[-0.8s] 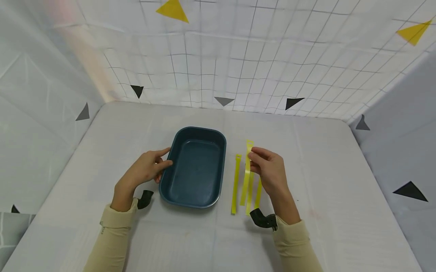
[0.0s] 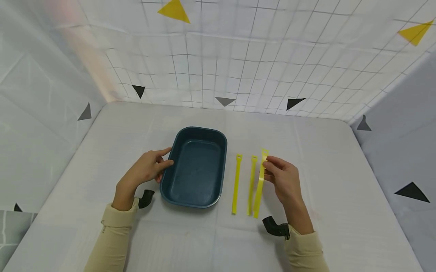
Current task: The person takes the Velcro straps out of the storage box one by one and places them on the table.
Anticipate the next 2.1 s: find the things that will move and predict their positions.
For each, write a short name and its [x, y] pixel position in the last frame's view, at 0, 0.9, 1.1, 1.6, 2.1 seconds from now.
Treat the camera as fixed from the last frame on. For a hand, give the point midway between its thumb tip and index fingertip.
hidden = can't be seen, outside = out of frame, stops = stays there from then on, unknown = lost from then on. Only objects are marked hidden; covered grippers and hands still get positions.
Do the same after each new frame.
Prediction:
yellow Velcro strap: [261, 183] [271, 188] stops
right hand: [268, 160] [280, 167] [281, 168] stops

